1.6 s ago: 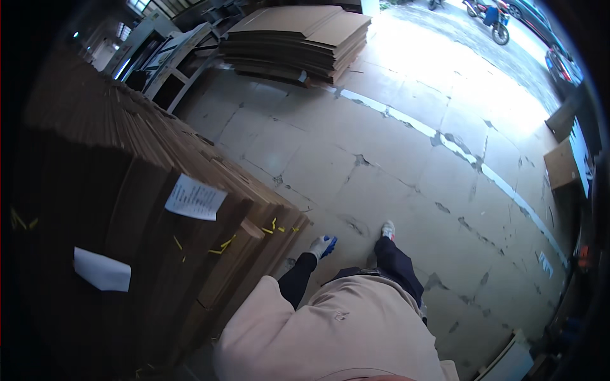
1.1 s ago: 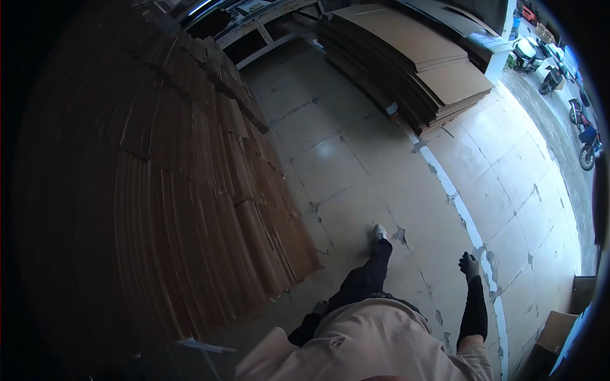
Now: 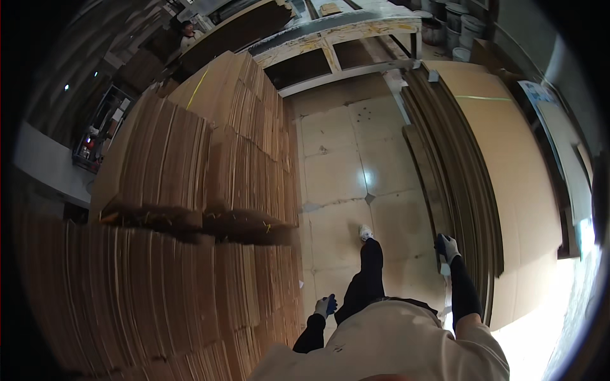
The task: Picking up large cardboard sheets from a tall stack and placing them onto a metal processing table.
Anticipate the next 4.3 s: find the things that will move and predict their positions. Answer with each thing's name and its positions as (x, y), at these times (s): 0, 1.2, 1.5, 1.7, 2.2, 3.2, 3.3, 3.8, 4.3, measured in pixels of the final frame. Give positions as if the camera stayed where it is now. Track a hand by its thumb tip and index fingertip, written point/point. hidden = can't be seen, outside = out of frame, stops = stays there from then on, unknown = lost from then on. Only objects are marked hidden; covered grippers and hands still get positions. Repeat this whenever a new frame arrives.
left hand: (331, 295)/(334, 301) (294, 75)/(300, 77) (276, 63)/(282, 65) (268, 52)/(272, 54) (246, 49)/(250, 55) (227, 56)/(225, 60) (227, 55)/(224, 60) (224, 56)/(223, 60) (238, 50)/(239, 55)
right hand: (441, 239)/(439, 244) (333, 65)/(332, 69) (314, 48)/(313, 51) (313, 34)/(312, 41) (308, 16)/(307, 23) (303, 14)/(302, 15) (303, 14)/(302, 15) (304, 16)/(304, 17) (297, 14)/(298, 16)

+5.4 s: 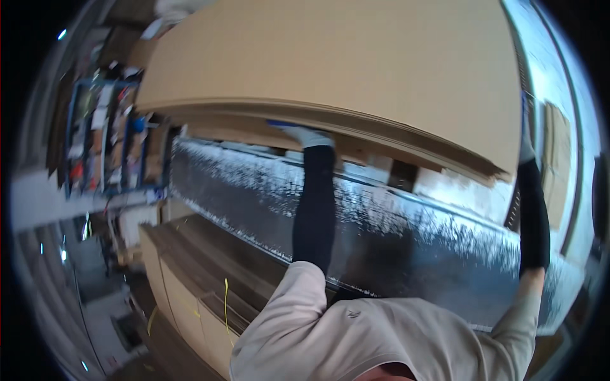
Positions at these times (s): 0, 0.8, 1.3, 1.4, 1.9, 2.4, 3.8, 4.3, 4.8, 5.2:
stack of large brown cardboard sheets: (343, 81) (313, 72) (323, 79) stops
left hand: (270, 123)/(281, 105) (310, 168)/(302, 162) (340, 247)/(317, 236) (343, 250)/(320, 239) (338, 245)/(316, 236) (350, 249)/(326, 246) stops
right hand: (510, 107)/(505, 88) (519, 123)/(502, 112) (479, 271)/(495, 266) (476, 277)/(492, 275) (471, 275)/(489, 273) (495, 281)/(511, 279) stops

